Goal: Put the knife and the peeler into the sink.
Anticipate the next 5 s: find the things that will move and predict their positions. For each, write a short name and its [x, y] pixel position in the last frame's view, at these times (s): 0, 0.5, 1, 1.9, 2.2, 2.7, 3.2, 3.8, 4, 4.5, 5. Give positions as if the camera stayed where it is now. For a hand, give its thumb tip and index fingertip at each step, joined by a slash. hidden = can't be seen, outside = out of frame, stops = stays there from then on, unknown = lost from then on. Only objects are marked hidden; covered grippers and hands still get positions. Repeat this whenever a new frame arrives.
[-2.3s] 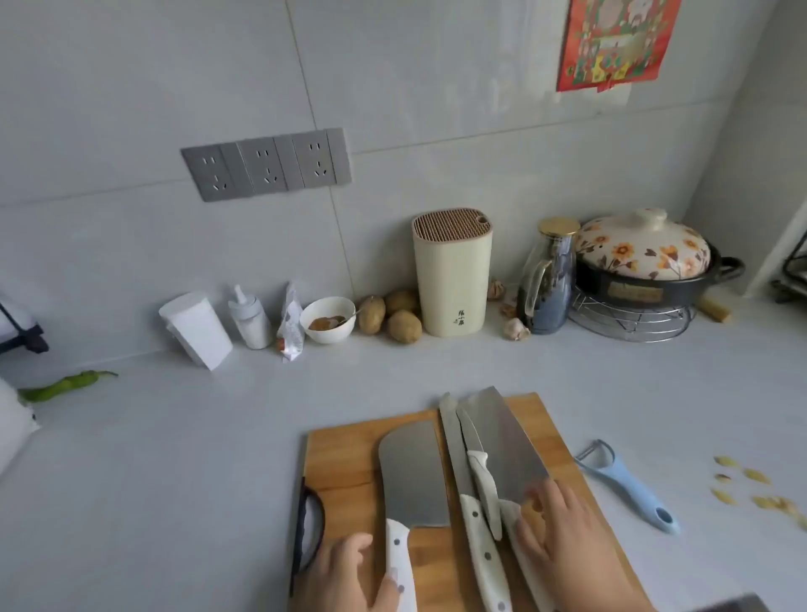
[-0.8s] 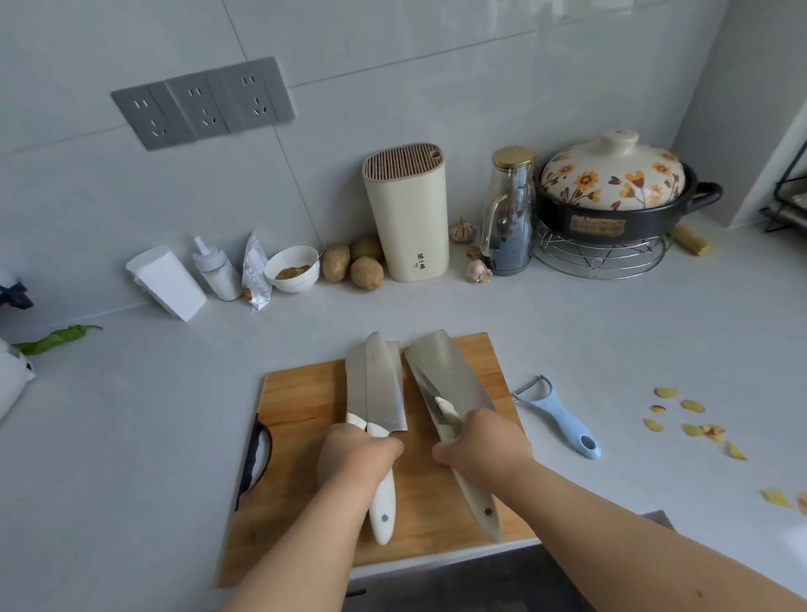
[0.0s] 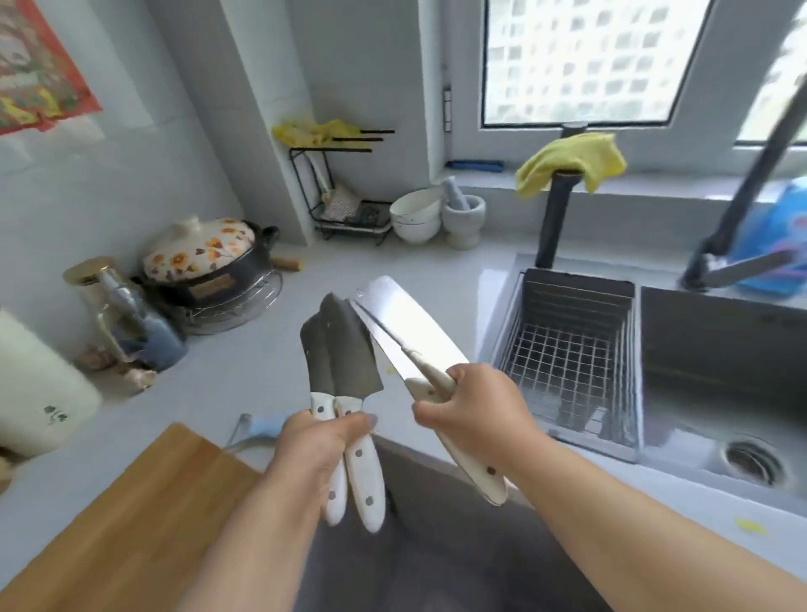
pair of white-handled kitchen knives: [343, 394] [673, 354] [724, 399] [699, 426] [693, 428] [690, 436] [685, 444] [696, 434] stops
cleaver and small paring knife: [426, 372] [791, 365] [798, 418] [771, 435] [768, 434] [749, 447] [730, 450] [725, 432] stops
light blue peeler: [256, 429] [256, 429] [256, 429] [256, 429] [256, 429] [256, 429] [256, 429] [256, 429] [256, 429] [256, 429] [272, 410]
left hand: [370, 413]/[359, 425] [686, 379]/[667, 381] [743, 417]/[714, 419] [715, 448]/[692, 441] [711, 450]/[688, 443] [715, 459]/[679, 456] [695, 464]/[673, 459] [709, 414]/[705, 401] [718, 371]/[723, 368] [416, 378]/[409, 370] [286, 422]/[288, 428]
right hand: [420, 405]/[446, 411] [774, 386]/outside [795, 438]/outside [765, 453]/[786, 456] [765, 458]/[786, 459] [749, 479]/[758, 477] [751, 487]/[738, 485] [757, 410]/[764, 412] [722, 342]/[726, 347] [453, 350]/[453, 344] [373, 399]/[371, 393]

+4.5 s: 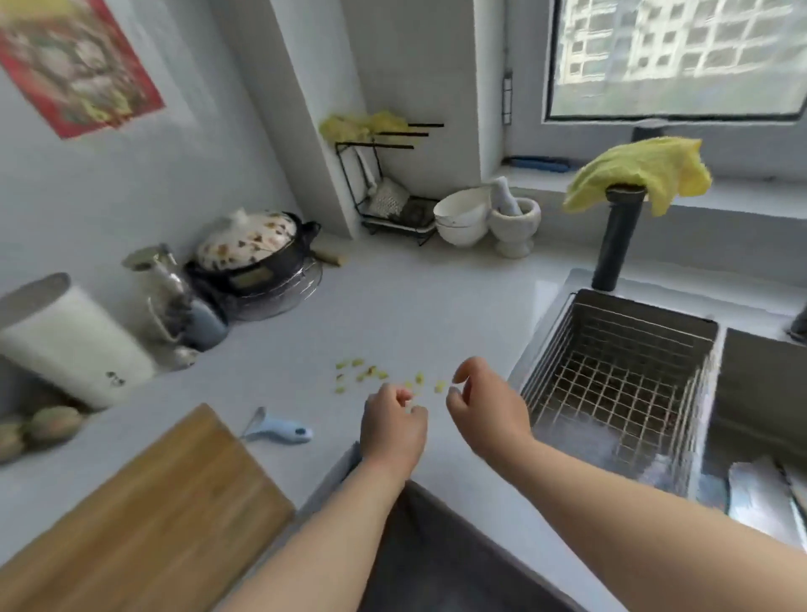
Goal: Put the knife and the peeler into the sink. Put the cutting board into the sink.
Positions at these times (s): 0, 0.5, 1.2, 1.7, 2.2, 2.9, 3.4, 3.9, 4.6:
light blue peeler: [275, 429] [268, 412] [694, 376] outside outside hidden hidden hidden hidden
wooden cutting board: [139, 536] [139, 536] [139, 536] [139, 536] [139, 536] [139, 536] [183, 550] [198, 552] [468, 394]
left hand: [412, 407]/[408, 395] [287, 426]/[291, 431] [641, 398]/[652, 387] outside [803, 508]/outside [308, 472]/[314, 464] outside outside [304, 367]/[312, 381]
right hand: [454, 384]/[456, 376] [363, 423]/[363, 415] [665, 385]/[661, 403] outside outside [411, 393]/[410, 382] [199, 477]/[250, 460] [228, 443]/[262, 447] [694, 378]/[677, 411]

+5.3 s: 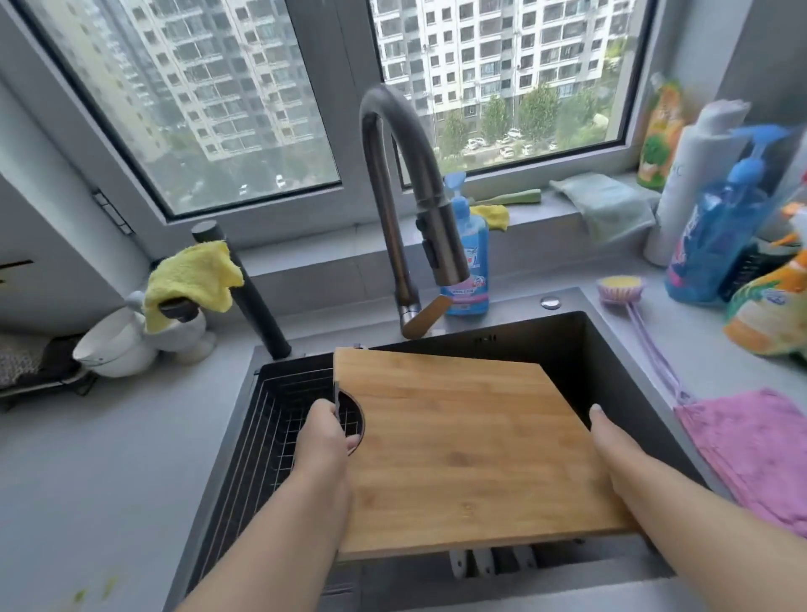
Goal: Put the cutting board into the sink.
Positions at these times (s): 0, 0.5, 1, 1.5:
wooden cutting board: [467, 448] [502, 461] [502, 462] [498, 470]
left hand: [331, 412]/[344, 416] [403, 422]/[381, 447] [410, 450]/[385, 472] [413, 464]/[385, 483]
right hand: [592, 404]/[596, 435] [612, 426]/[615, 456] [600, 421]/[613, 459] [580, 435]/[602, 461]

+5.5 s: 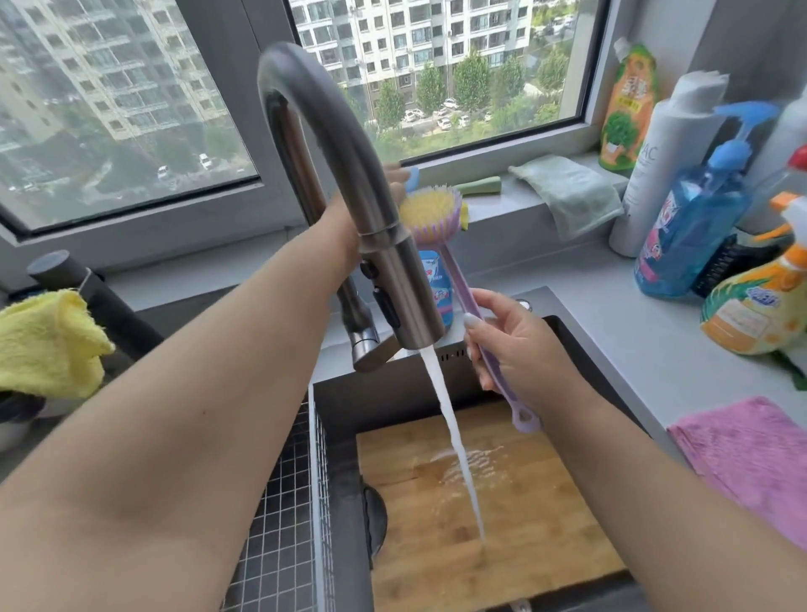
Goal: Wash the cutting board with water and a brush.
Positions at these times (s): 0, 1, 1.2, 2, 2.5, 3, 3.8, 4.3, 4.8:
wooden cutting board: [485, 505] [479, 522] [476, 518] [438, 543] [440, 538] [443, 538] [430, 542] [444, 535] [448, 529]
purple dish brush: [463, 293] [550, 538] [543, 550] [429, 514] [483, 509] [382, 504] [450, 464] [451, 513] [470, 520]
left hand: [381, 180]/[392, 182] [371, 504]/[369, 546] [370, 491]/[380, 525] [345, 496]/[350, 524] [336, 490]/[354, 515] [337, 495]/[350, 524] [342, 496]/[344, 529] [341, 491]/[352, 528] [343, 485]/[356, 513]
right hand: [465, 314]/[455, 288] [572, 572]/[541, 538] [565, 588]/[537, 557] [447, 541]/[423, 494] [494, 543]/[479, 502] [403, 522]/[390, 478] [453, 487]/[454, 476] [468, 538]/[449, 501] [487, 540]/[460, 510]

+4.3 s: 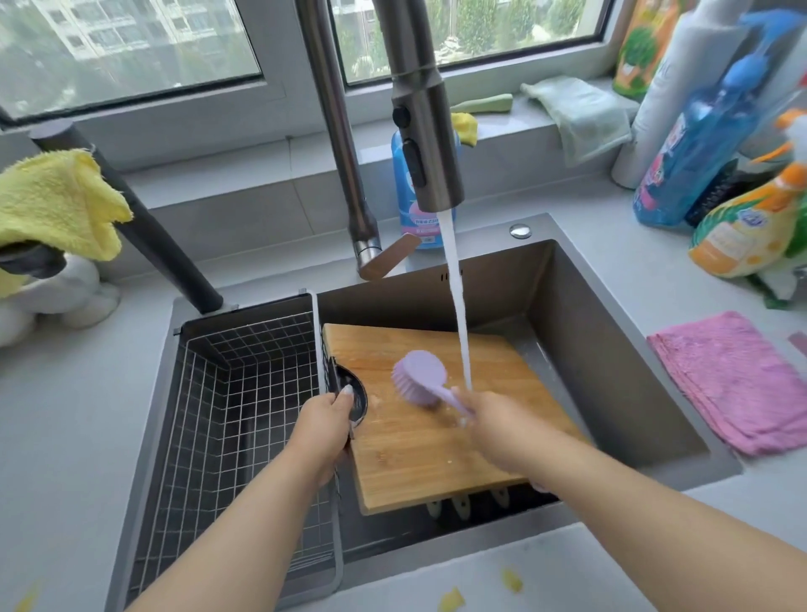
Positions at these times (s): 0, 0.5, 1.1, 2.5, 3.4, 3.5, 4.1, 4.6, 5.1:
wooden cutting board: [444, 410] [446, 406] [456, 386] [435, 392] [431, 408] stops
purple dish brush: [449, 399] [466, 403] [486, 405] [532, 399] [492, 349] [484, 350] [417, 339] [377, 354] [460, 395]
left hand: [346, 384]/[355, 419] [348, 381]/[358, 408] [361, 365]/[369, 387] [336, 370]/[337, 389] [347, 381]/[348, 374] [348, 381]/[347, 372] [349, 382]/[349, 378] stops
right hand: [464, 417]/[447, 391] [481, 416]/[457, 397] [505, 419]/[473, 394] [551, 405]/[531, 395] [492, 363]/[480, 355] [490, 362]/[477, 358] [418, 365]/[413, 347] [398, 373]/[375, 341] [464, 408]/[453, 390]

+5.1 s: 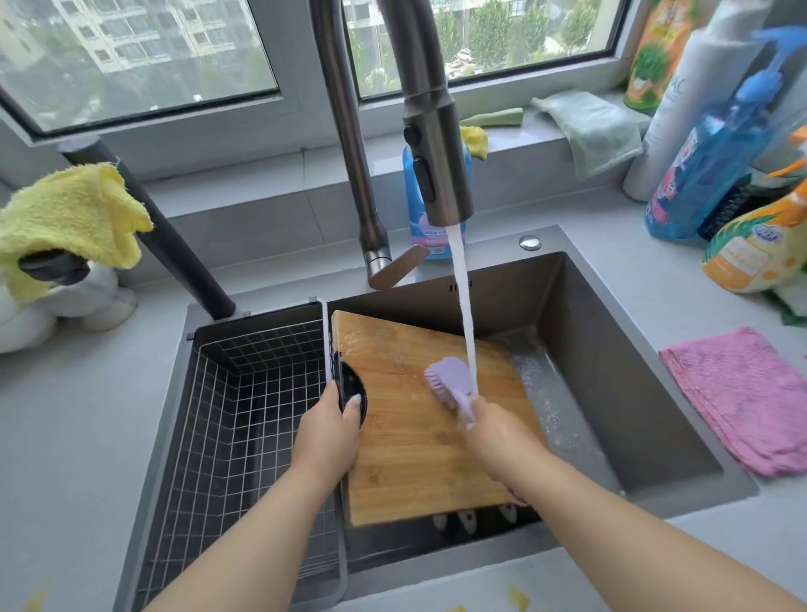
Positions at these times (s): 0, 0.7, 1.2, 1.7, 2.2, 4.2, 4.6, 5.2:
wooden cutting board: [432, 416] [436, 420] [435, 419] [431, 418] [444, 416] [391, 388] [404, 364] [444, 420]
purple dish brush: [467, 406] [458, 429] [442, 441] [449, 430] [478, 483] [563, 362] [569, 358] [578, 351]
left hand: [354, 392]/[352, 388] [353, 391]/[354, 390] [346, 391]/[349, 406] [347, 387]/[348, 408] [340, 378]/[339, 393] [237, 387]/[273, 405] [179, 359]/[214, 341] [309, 410]/[327, 383]
right hand: [470, 419]/[460, 401] [464, 448]/[444, 417] [463, 464]/[436, 422] [463, 446]/[435, 411] [505, 506]/[455, 470] [553, 361]/[534, 364] unknown

